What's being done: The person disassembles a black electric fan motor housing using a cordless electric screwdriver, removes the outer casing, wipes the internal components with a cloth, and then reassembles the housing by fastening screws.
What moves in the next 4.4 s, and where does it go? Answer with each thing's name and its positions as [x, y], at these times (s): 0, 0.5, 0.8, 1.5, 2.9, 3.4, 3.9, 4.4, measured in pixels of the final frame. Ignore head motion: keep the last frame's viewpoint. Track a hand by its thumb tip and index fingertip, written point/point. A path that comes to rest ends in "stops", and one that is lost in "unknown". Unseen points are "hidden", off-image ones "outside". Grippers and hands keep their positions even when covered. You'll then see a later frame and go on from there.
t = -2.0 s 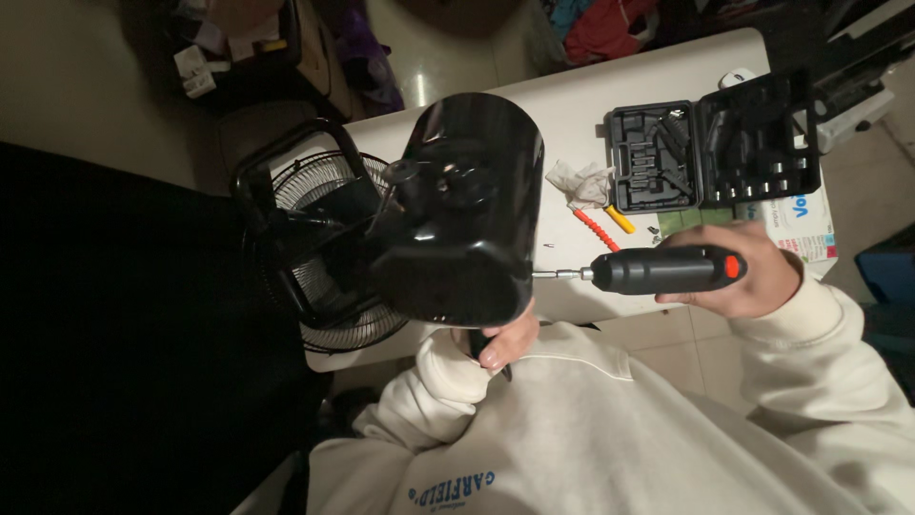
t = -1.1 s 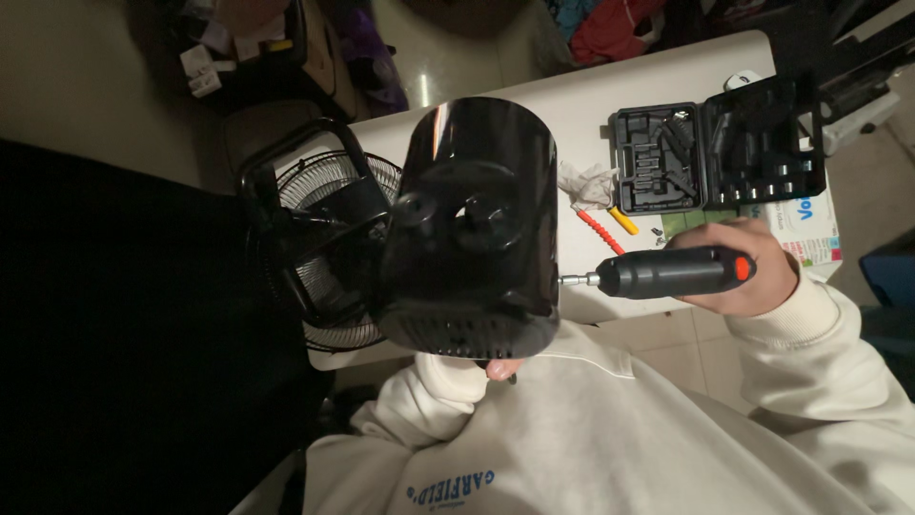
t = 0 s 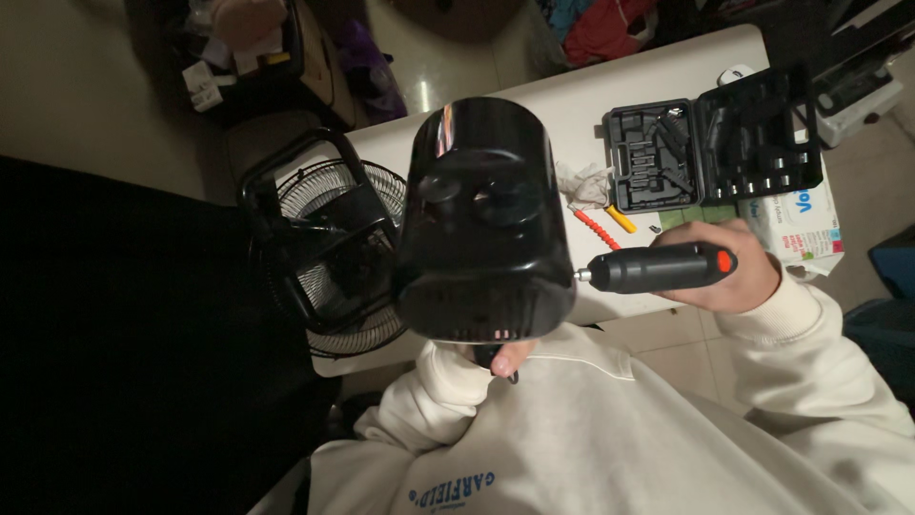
black fan motor housing: [483, 223] [553, 211] [530, 220] [445, 230] [506, 179] [537, 173] [519, 190] [497, 208]
black and red cordless screwdriver: [659, 267] [649, 270] [642, 271] [628, 275] [591, 278] [588, 261] [568, 263] [584, 262]
left hand: [448, 316]/[485, 347] [482, 278]/[546, 287] [478, 289]/[540, 301] [449, 308]/[473, 334] [496, 277]/[496, 245] [518, 245]/[517, 235] [515, 250]/[507, 243] [529, 275]/[494, 254]
right hand: [653, 288]/[657, 254] [607, 269]/[605, 214] [590, 250]/[596, 195] [642, 277]/[645, 254] [585, 297]/[589, 298] [583, 280]/[602, 261] [573, 254]/[581, 235] [554, 195]/[512, 199]

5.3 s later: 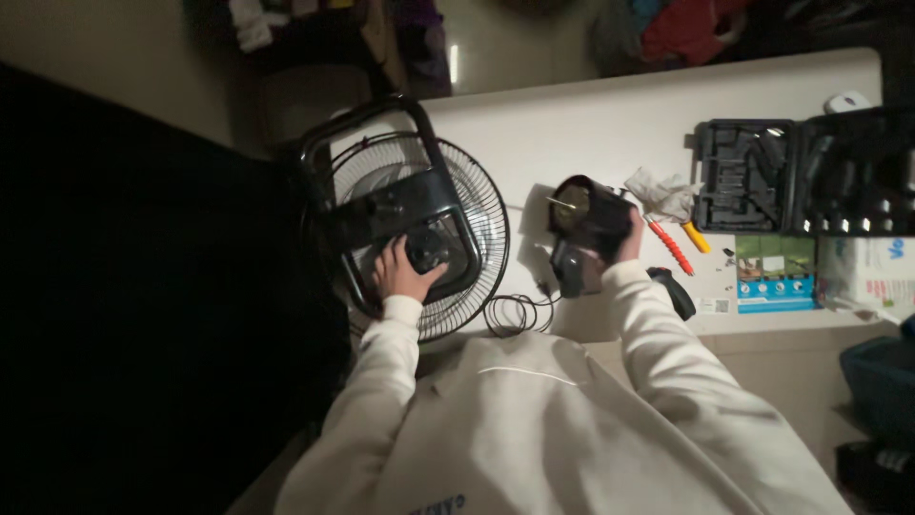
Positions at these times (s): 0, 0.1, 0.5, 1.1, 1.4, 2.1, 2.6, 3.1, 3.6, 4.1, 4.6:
black fan motor housing: [590, 219] [591, 214] [592, 211] [555, 247] stops
round black vented motor cover: [426, 249] [433, 249] [443, 244] [511, 297] [534, 256] [560, 381] [546, 368] [562, 354] [598, 457] [520, 399] [530, 377]
crumpled white cloth: [661, 196] [661, 196] [661, 196] [680, 167] [539, 269] [570, 263] [556, 275] [570, 290] [594, 319] [622, 326] [549, 312]
left hand: [444, 268]/[404, 234] [450, 275]/[408, 234] [452, 263]/[415, 228] [443, 270]/[507, 226] [482, 249]/[529, 209] [514, 313]/[525, 215] [515, 315]/[517, 218] [550, 324]/[547, 239] [573, 379]/[559, 299] [432, 303]/[511, 222] [459, 288]/[537, 229]
right hand: [639, 204]/[604, 196] [636, 201]/[608, 192] [612, 188]/[623, 192] [696, 160]/[691, 162] [552, 303]/[545, 281] [553, 307]/[547, 301] [550, 308]/[553, 298] [560, 314]/[565, 303] [571, 255]/[577, 253] [625, 312]/[642, 321] [564, 330]/[549, 332]

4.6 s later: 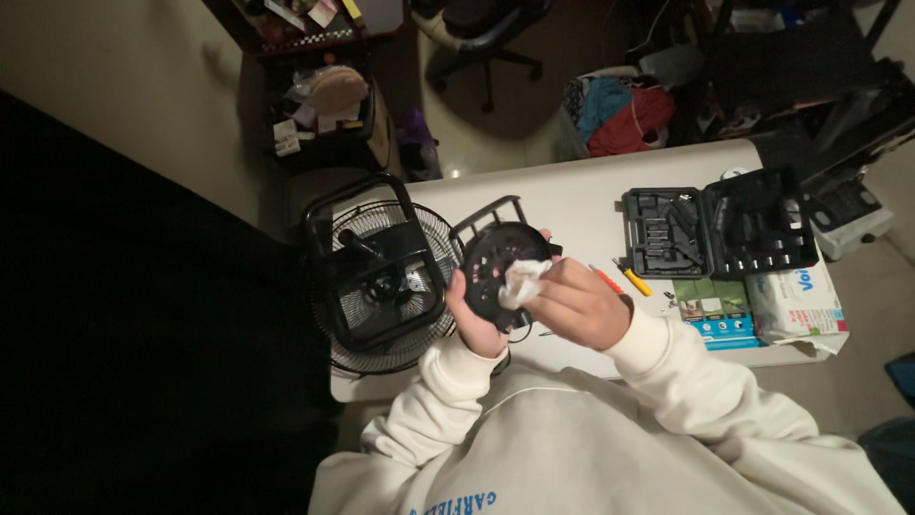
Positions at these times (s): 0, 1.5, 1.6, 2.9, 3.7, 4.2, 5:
round black vented motor cover: [503, 269] [494, 252] [497, 252] [491, 273] [475, 272] [492, 326] [505, 298]
crumpled white cloth: [523, 282] [564, 292] [554, 290] [485, 315] [484, 297] [494, 293] [532, 319]
left hand: [454, 271]/[511, 234] [433, 261]/[482, 198] [436, 259]/[489, 198] [479, 273]/[496, 249] [445, 304]/[469, 252] [463, 319]/[489, 274] [487, 307]/[495, 265]
right hand: [539, 309]/[525, 299] [591, 290]/[578, 272] [562, 293]/[555, 272] [505, 330]/[491, 312] [502, 319]/[485, 304] [509, 287]/[498, 272] [533, 305]/[529, 304]

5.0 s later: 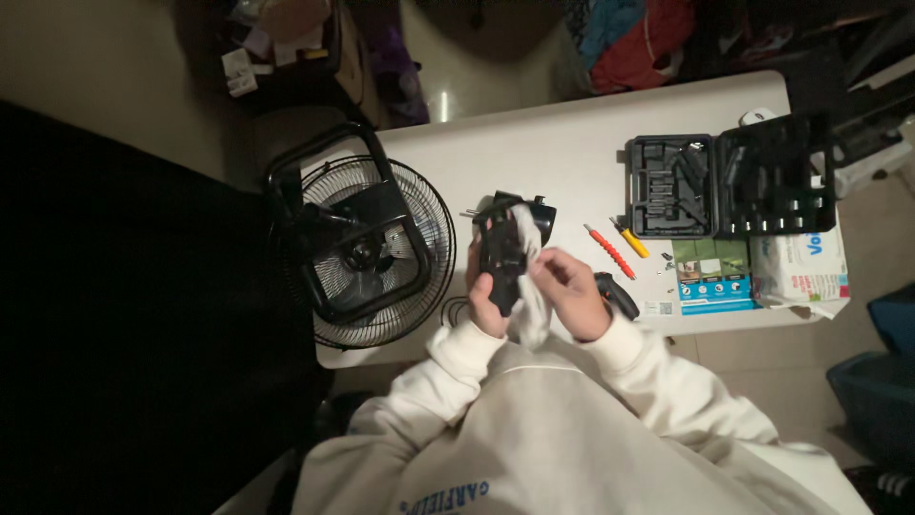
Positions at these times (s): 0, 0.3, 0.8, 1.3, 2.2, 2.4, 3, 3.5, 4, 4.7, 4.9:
black fan motor housing: [532, 217] [532, 217] [532, 217] [532, 217] [532, 217] [532, 217] [532, 217] [532, 217] [573, 197] [587, 212] [589, 211]
round black vented motor cover: [502, 260] [522, 244] [517, 243] [551, 289] [565, 287] [560, 272] [478, 262] [484, 272] [484, 275] [495, 243] [498, 237]
crumpled white cloth: [530, 279] [543, 293] [610, 243] [591, 271] [608, 273] [605, 248] [613, 146] stops
left hand: [483, 274]/[491, 222] [532, 282]/[504, 222] [494, 242]/[514, 204] [544, 277]/[550, 269] [555, 264]/[560, 273] [550, 256]/[555, 261] [457, 252]/[462, 247] [462, 262]/[470, 256] [463, 264]/[470, 258] [468, 225]/[474, 216] [470, 213]/[483, 201]
right hand: [532, 265]/[528, 264] [535, 274]/[534, 269] [623, 243]/[618, 240] [573, 258]/[560, 224] [604, 266]/[600, 251] [596, 239]/[587, 238] [579, 187]/[610, 163] [571, 213]/[594, 224] [539, 259]/[553, 242] [553, 300]/[568, 266] [557, 299]/[572, 247]

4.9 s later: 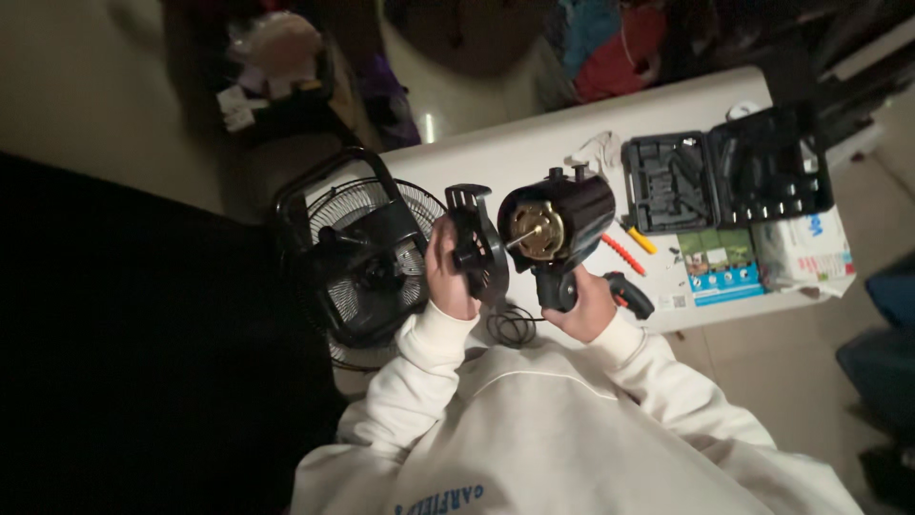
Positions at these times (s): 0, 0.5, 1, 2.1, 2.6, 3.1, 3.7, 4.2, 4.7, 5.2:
black fan motor housing: [558, 223] [499, 306] [499, 333] [465, 342] [401, 441] [382, 482] [420, 454] [440, 407] [475, 352] [483, 360]
round black vented motor cover: [479, 253] [482, 267] [490, 273] [455, 262] [475, 219] [488, 212] [487, 214] [487, 211] [476, 214] [472, 249]
left hand: [448, 231]/[461, 218] [444, 241]/[453, 228] [447, 249]/[446, 228] [446, 281]/[426, 225] [438, 255]/[435, 208] [446, 236]/[456, 207] [445, 233]/[458, 210] [444, 236]/[431, 200] [488, 253]/[455, 196] [446, 285]/[438, 220]
right hand: [545, 310]/[555, 257] [514, 308]/[514, 261] [510, 311]/[512, 262] [510, 332]/[502, 274] [515, 356]/[498, 307] [513, 346]/[497, 311] [509, 343]/[494, 314] [498, 353]/[492, 303] [491, 354]/[501, 307] [508, 354]/[498, 307]

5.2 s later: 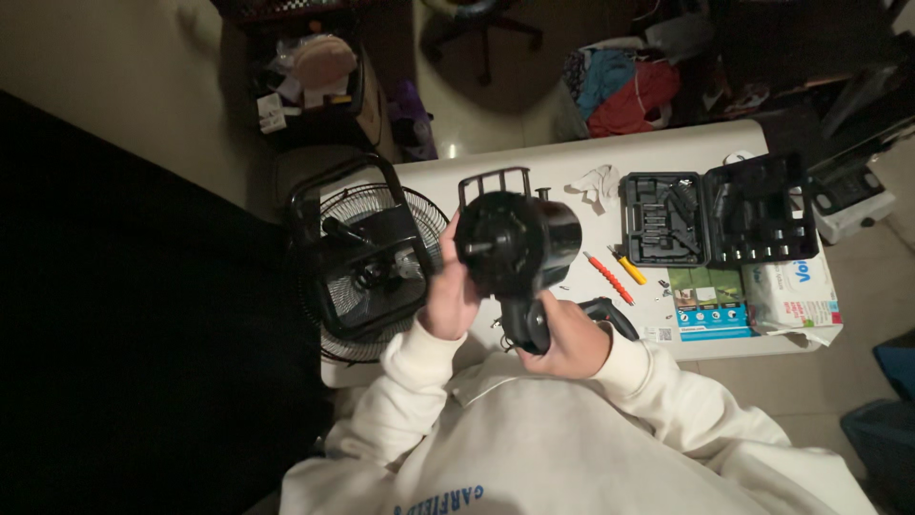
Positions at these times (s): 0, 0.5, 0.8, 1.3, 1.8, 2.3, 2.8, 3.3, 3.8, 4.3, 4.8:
black fan motor housing: [543, 243] [546, 236] [555, 233] [513, 259] [515, 289] [514, 282] [525, 276] [519, 284] [509, 271] [508, 245] [502, 247]
round black vented motor cover: [497, 240] [490, 262] [496, 261] [479, 300] [489, 292] [493, 286] [505, 283] [492, 287] [450, 261] [438, 244] [429, 245]
left hand: [471, 267]/[467, 212] [520, 304]/[463, 233] [522, 306]/[473, 234] [418, 320]/[438, 228] [473, 310]/[493, 290] [484, 299]/[493, 282] [497, 295]/[496, 272] [482, 303]/[498, 288] [500, 281]/[516, 259] [503, 290]/[531, 265] [482, 286]/[522, 268]
right hand: [519, 347]/[515, 300] [521, 344]/[522, 297] [526, 343]/[525, 294] [512, 375]/[499, 320] [512, 371]/[513, 319] [663, 324]/[672, 318] [648, 325]/[649, 317] [647, 312]/[653, 307] [615, 291]/[617, 280] [580, 300]/[587, 272] [575, 309]/[583, 281]

